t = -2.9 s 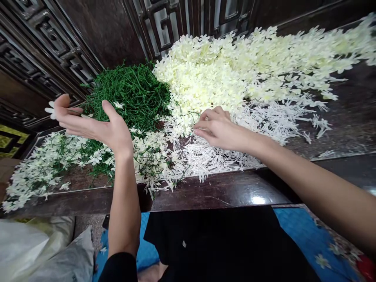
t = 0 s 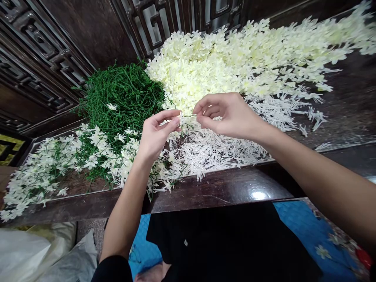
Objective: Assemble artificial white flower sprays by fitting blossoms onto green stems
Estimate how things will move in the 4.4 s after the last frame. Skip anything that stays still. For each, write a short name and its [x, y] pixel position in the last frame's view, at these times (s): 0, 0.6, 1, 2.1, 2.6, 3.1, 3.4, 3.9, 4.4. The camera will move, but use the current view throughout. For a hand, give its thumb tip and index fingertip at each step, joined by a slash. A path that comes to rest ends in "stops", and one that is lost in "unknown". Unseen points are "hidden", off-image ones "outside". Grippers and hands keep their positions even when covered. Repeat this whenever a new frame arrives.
thin branched green stem: [184, 119] [185, 118] [184, 120] [186, 125] [185, 124] [185, 127] [185, 126] [184, 123] [183, 123]
small white blossom: [194, 117] [197, 115] [192, 121] [189, 122] stops
left hand: [182, 121]/[182, 115] [184, 123]/[181, 114] [183, 121]/[180, 114] [193, 127]/[188, 120] [193, 127]/[185, 120] [192, 128]/[188, 121] [193, 128]/[189, 120] [191, 126]/[182, 119] [197, 129]/[184, 121]
right hand: [195, 120]/[192, 119] [197, 120]/[196, 115] [194, 128]/[190, 126] [190, 123]/[197, 124] [184, 127]/[194, 125] [185, 123]/[193, 125] [183, 125]/[193, 127] [183, 127]/[194, 127] [180, 130]/[188, 128]

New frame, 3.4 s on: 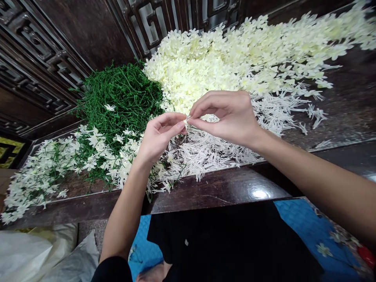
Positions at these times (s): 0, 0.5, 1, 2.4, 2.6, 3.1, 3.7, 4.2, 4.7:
thin branched green stem: [183, 126] [182, 123] [181, 123] [181, 118] [181, 115] [187, 129] [188, 136] [186, 122] [194, 137]
small white blossom: [186, 122] [185, 121] [186, 122] [197, 108] [200, 103] [191, 117] [196, 114] [198, 107] [197, 110]
left hand: [191, 128]/[186, 120] [189, 126]/[180, 119] [194, 129]/[182, 121] [175, 125]/[174, 113] [172, 122]/[171, 111] [190, 131]/[187, 127] [195, 140]/[198, 139] [183, 130]/[189, 125] [200, 142]/[201, 139]
right hand: [180, 125]/[191, 127] [180, 127]/[192, 127] [178, 131]/[186, 128] [190, 115]/[193, 110] [192, 110]/[197, 107] [183, 125]/[189, 121] [190, 120]/[192, 117] [190, 116]/[197, 111] [195, 116]/[196, 114]

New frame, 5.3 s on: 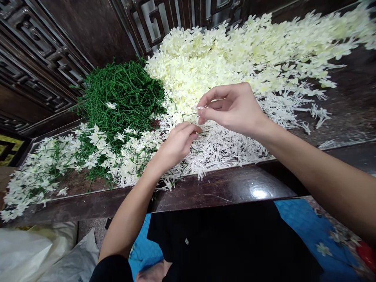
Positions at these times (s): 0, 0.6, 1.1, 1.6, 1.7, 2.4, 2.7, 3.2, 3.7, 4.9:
thin branched green stem: [197, 132] [186, 115] [185, 126] [186, 126] [186, 126] [187, 121] stops
small white blossom: [201, 108] [203, 105] [199, 112] [197, 116] [197, 115] [196, 118] [196, 119] [194, 120] stops
left hand: [196, 134]/[201, 137] [185, 121]/[187, 118] [195, 120]/[190, 124] [190, 121]/[191, 125] [189, 121]/[191, 124] [188, 122]/[191, 126] [187, 123]/[190, 127] [186, 124]/[190, 129] [184, 124]/[191, 126] [184, 123]/[187, 128]
right hand: [198, 114]/[198, 113] [193, 114]/[202, 110] [192, 121]/[198, 117] [191, 123]/[196, 120] [193, 122]/[195, 119] [192, 124]/[196, 118] [194, 124]/[197, 120] [193, 125]/[196, 122] [193, 125]/[190, 113] [192, 127]/[195, 132]

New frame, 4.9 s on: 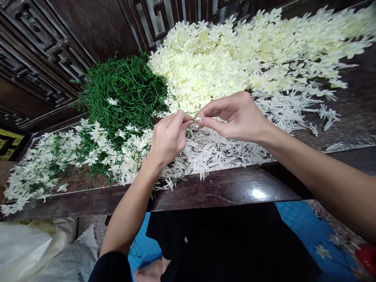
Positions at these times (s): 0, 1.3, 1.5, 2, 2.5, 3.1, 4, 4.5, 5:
thin branched green stem: [193, 121] [194, 124] [194, 124] [193, 124] [187, 120] [188, 120] [184, 118] [184, 122] [185, 115]
small white blossom: [198, 120] [200, 122] [199, 122] [197, 122] [194, 117] [192, 117] [173, 110] [171, 114] [169, 117]
small white blossom: hidden hidden hidden hidden hidden hidden hidden [196, 126] [197, 118]
left hand: [187, 121]/[191, 126] [192, 122]/[193, 130] [192, 122]/[193, 130] [186, 123]/[190, 131] [183, 118]/[186, 120] [186, 117]/[190, 120] [177, 118]/[170, 105] [174, 130]/[174, 135] [186, 118]/[185, 119]
right hand: [196, 125]/[199, 130] [196, 126]/[200, 130] [196, 127]/[201, 133] [197, 128]/[201, 134] [193, 134]/[187, 110] [194, 119]/[192, 123] [195, 143]/[195, 144] [200, 128]/[192, 129] [190, 122]/[197, 123]

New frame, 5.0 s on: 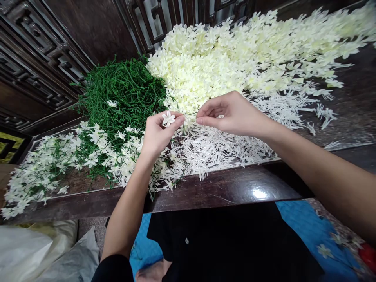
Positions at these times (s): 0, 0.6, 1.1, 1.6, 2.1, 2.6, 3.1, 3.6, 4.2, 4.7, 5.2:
small white blossom: [168, 118] [171, 118] [173, 119] [175, 120] [168, 115] [168, 112] [175, 111] [175, 116] [175, 111] hidden hidden
left hand: [185, 119]/[184, 120] [193, 123]/[187, 122] [195, 124]/[191, 123] [202, 127]/[191, 123] [184, 114]/[185, 117] [180, 111]/[180, 115] [183, 132]/[183, 115] [195, 128]/[183, 130] [191, 128]/[176, 126] [189, 126]/[185, 123] [185, 124]/[188, 130]
right hand: [189, 123]/[196, 124] [185, 124]/[195, 123] [184, 122]/[193, 123] [185, 129]/[185, 127] [186, 119]/[193, 122] [194, 122]/[195, 123] [191, 122]/[195, 123] [185, 124]/[197, 123] [186, 123]/[198, 123] [187, 126]/[197, 125] [191, 126]/[196, 126]

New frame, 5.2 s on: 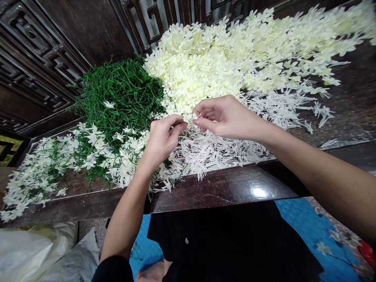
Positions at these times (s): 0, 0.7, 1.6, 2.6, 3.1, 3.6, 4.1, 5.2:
thin branched green stem: [183, 121] [184, 123] [186, 127] [185, 127] [183, 127] [172, 129] [177, 132] [180, 115]
small white blossom: hidden hidden [191, 139] [189, 144] [188, 146] [181, 147] [189, 148] [195, 136]
small white blossom: [195, 117] [196, 113] [195, 114] [194, 117] [194, 118] [192, 115] [194, 118] [196, 109]
left hand: [183, 125]/[186, 130] [177, 129]/[189, 125] [184, 122]/[188, 120] [182, 122]/[189, 122] [182, 122]/[191, 123] [186, 118]/[190, 119] [185, 119]/[189, 123] [178, 117]/[186, 108]
right hand: [189, 127]/[193, 126] [192, 123]/[192, 123] [196, 119]/[191, 123] [197, 120]/[192, 126] [196, 120]/[192, 127] [196, 117]/[189, 124] [198, 118]/[190, 126] [184, 120]/[192, 113]

